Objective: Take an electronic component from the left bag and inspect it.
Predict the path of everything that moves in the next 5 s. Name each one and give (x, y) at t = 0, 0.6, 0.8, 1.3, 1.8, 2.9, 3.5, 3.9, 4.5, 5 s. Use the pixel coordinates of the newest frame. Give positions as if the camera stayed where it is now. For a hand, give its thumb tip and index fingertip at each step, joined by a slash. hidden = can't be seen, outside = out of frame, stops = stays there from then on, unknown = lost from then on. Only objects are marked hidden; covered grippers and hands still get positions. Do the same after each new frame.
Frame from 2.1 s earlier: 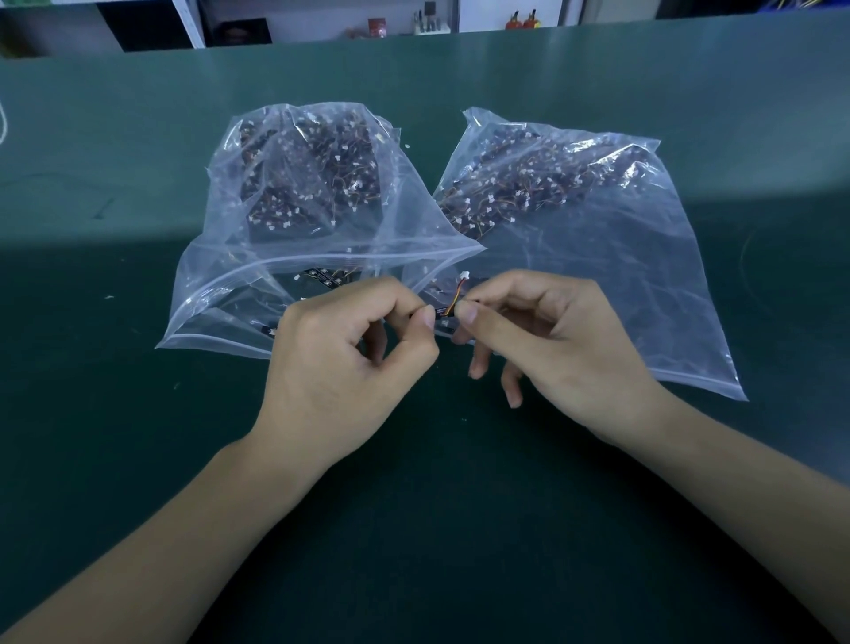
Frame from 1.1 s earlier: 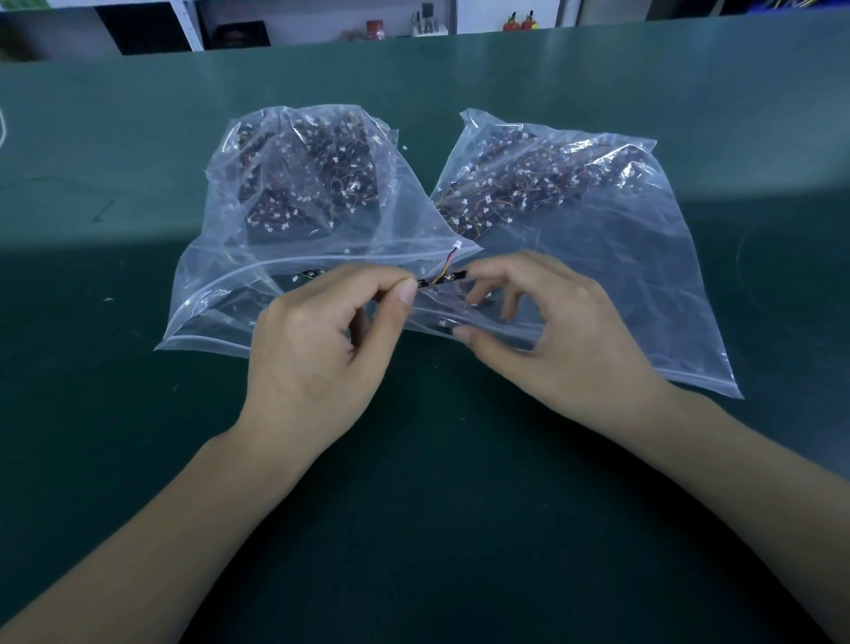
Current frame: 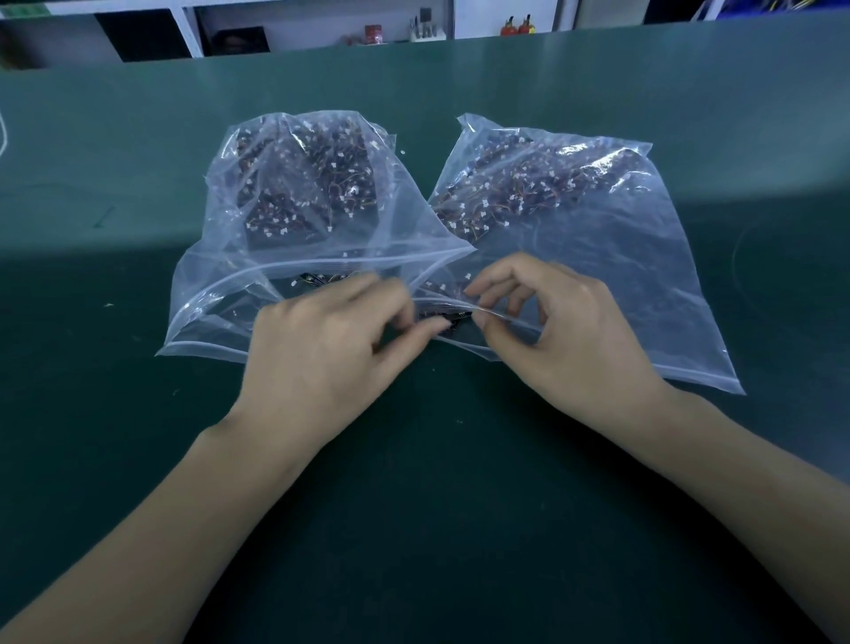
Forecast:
small black circuit board with wires: hidden (337, 318) (340, 316) (361, 309) (444, 308) (439, 313) (438, 318) (440, 321) (437, 320) (458, 316)
left hand: (429, 303)/(387, 331) (342, 321)/(331, 307) (334, 321)/(334, 306) (379, 290)/(384, 286) (420, 312)/(434, 292) (418, 308)/(411, 342) (418, 314)/(413, 344) (418, 315)/(410, 345) (413, 314)/(408, 341) (424, 316)/(424, 310)
right hand: (484, 321)/(476, 301) (482, 325)/(476, 302) (482, 327)/(473, 302) (476, 320)/(471, 300) (476, 297)/(462, 297) (461, 315)/(446, 313) (460, 321)/(454, 330) (460, 323)/(454, 330) (459, 324)/(450, 314) (508, 324)/(486, 295)

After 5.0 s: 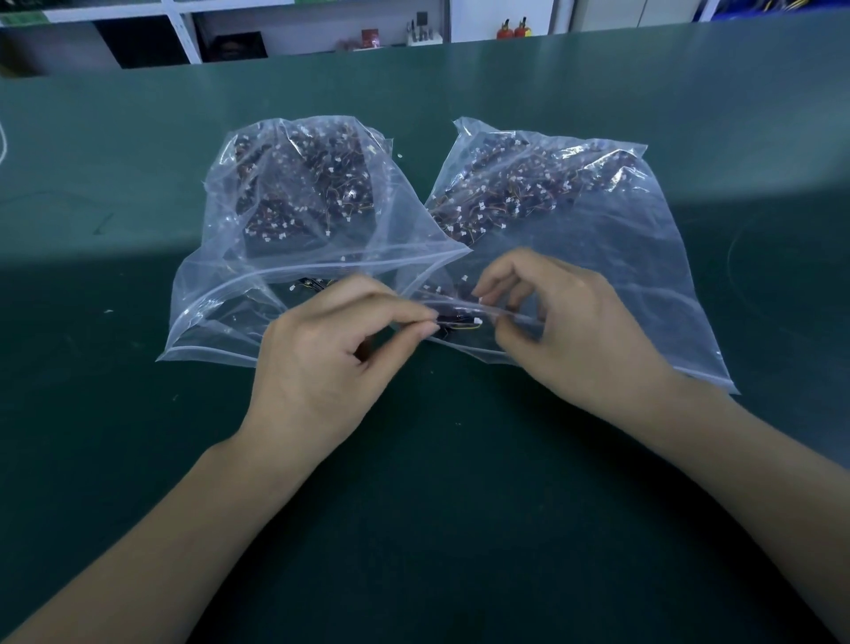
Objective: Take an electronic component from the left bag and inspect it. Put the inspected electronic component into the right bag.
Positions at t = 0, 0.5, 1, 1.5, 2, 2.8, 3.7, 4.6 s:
small black circuit board with wires: hidden hidden hidden hidden (331, 324) (457, 304) (440, 314) (441, 315)
left hand: (422, 320)/(422, 313) (402, 327)/(406, 332) (333, 298)/(321, 334) (357, 330)/(310, 330) (356, 320)/(345, 319) (428, 332)/(446, 320) (421, 316)/(414, 296) (419, 318)/(423, 305)
right hand: (506, 326)/(484, 298) (505, 320)/(486, 301) (500, 335)/(480, 310) (494, 335)/(478, 307) (478, 344)/(475, 308) (469, 300)/(461, 315) (461, 308)/(460, 334) (459, 316)/(463, 344)

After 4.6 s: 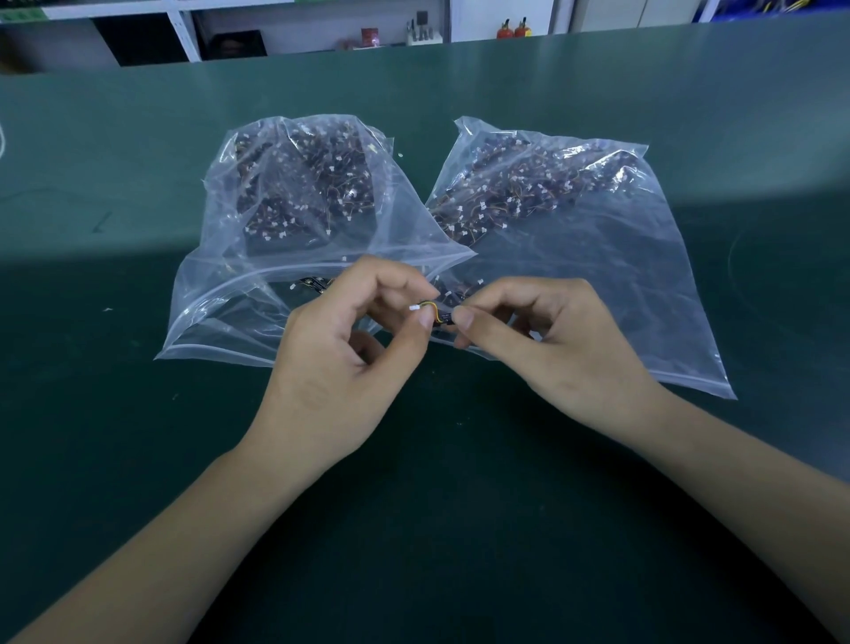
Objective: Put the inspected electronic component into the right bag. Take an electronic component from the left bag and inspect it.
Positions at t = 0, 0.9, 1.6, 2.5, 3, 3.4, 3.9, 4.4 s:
left hand: (420, 318)/(425, 304) (409, 313)/(410, 318) (422, 323)/(417, 330) (356, 321)/(321, 324) (337, 313)/(327, 322) (393, 335)/(388, 344) (418, 311)/(411, 336) (420, 314)/(418, 335)
right hand: (460, 316)/(465, 344) (497, 322)/(472, 302) (497, 319)/(475, 302) (487, 340)/(471, 316) (464, 354)/(459, 318) (465, 306)/(458, 326) (464, 306)/(460, 335) (463, 313)/(467, 332)

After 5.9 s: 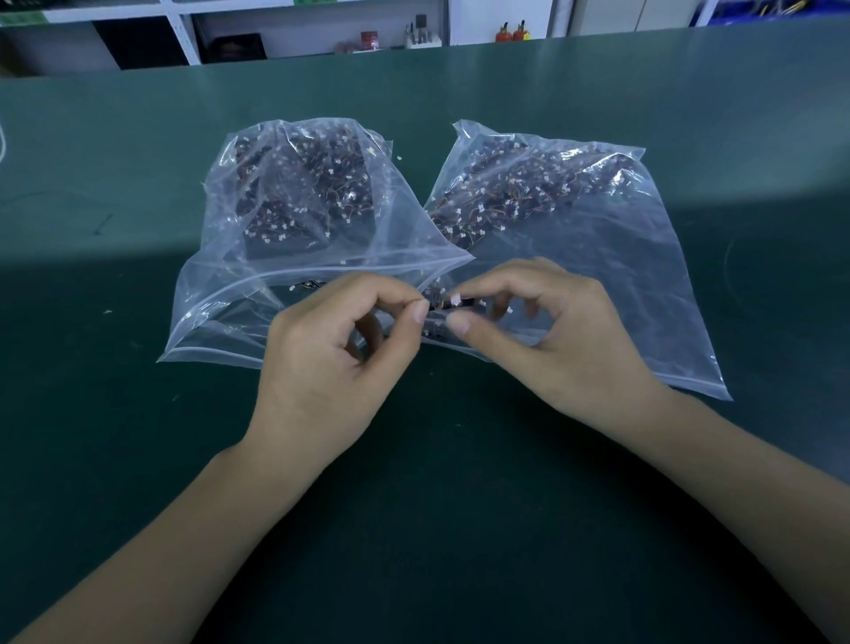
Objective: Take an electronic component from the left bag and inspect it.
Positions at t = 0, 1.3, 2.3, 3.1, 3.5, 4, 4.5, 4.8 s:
small black circuit board with wires: hidden hidden (372, 282) (437, 309) stops
left hand: (411, 302)/(415, 314) (323, 295)/(289, 333) (353, 278)/(371, 274) (415, 304)/(416, 319) (420, 313)/(424, 322) (419, 312)/(422, 319) (418, 315)/(421, 322) (414, 311)/(417, 314)
right hand: (454, 324)/(455, 309) (487, 326)/(478, 318) (470, 336)/(462, 311) (458, 320)/(458, 331) (458, 325)/(461, 334) (462, 323)/(465, 335) (460, 326)/(464, 335) (459, 327)/(458, 323)

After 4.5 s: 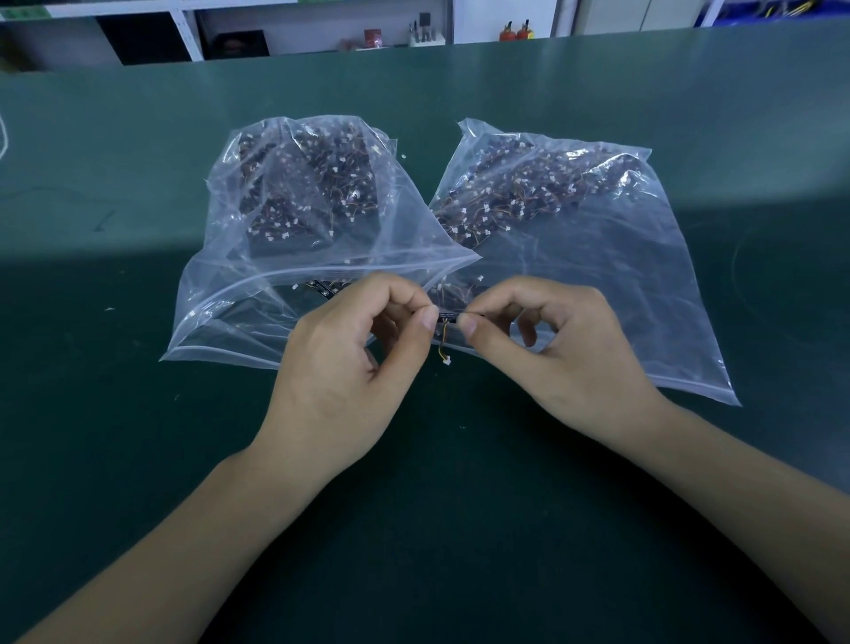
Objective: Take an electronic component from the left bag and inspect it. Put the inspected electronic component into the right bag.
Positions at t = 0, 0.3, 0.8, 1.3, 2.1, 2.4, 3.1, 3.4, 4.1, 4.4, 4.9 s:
small black circuit board with wires: hidden hidden hidden hidden (342, 327) (338, 325) (412, 309) (456, 313) (452, 315) stops
left hand: (424, 316)/(427, 323) (420, 311)/(423, 315) (438, 331)/(438, 328) (420, 323)/(426, 333) (327, 292)/(306, 317) (364, 325)/(333, 320) (408, 304)/(390, 314) (427, 316)/(444, 307) (429, 314)/(430, 333) (434, 318)/(432, 335) (434, 321)/(435, 336)
right hand: (467, 327)/(470, 337) (465, 328)/(464, 324) (493, 316)/(480, 295) (492, 312)/(483, 299) (487, 328)/(477, 313) (487, 328)/(477, 313) (477, 304)/(465, 317) (477, 292)/(459, 325) (467, 318)/(468, 335) stops

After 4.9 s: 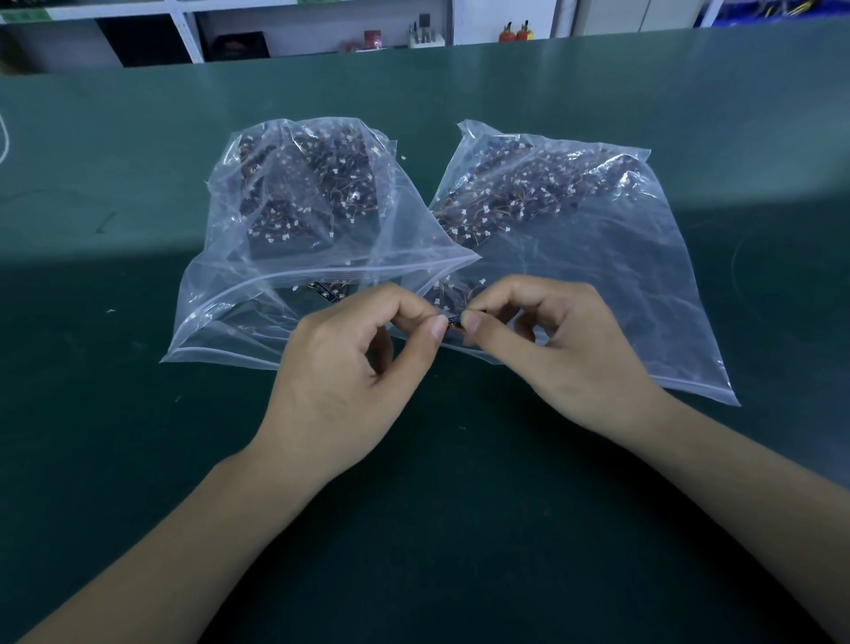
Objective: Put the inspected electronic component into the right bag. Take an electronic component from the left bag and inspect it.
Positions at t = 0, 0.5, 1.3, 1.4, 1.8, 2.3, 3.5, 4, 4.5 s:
small black circuit board with wires: (454, 320) (447, 305) (452, 318) (454, 319) hidden hidden hidden hidden hidden
small black circuit board with wires: hidden hidden hidden hidden hidden hidden (389, 298) (437, 315) (448, 318)
left hand: (434, 322)/(434, 336) (412, 308)/(421, 304) (409, 295)/(396, 319) (408, 303)/(404, 325) (418, 338)/(429, 332) (323, 274)/(316, 303) (366, 296)/(367, 304) (432, 317)/(425, 291) (428, 319)/(423, 340)
right hand: (467, 322)/(470, 340) (455, 334)/(453, 313) (504, 312)/(486, 298) (502, 312)/(483, 299) (499, 322)/(477, 309) (500, 335)/(476, 316) (471, 347)/(461, 319) (464, 311)/(467, 339) (464, 319)/(464, 337)

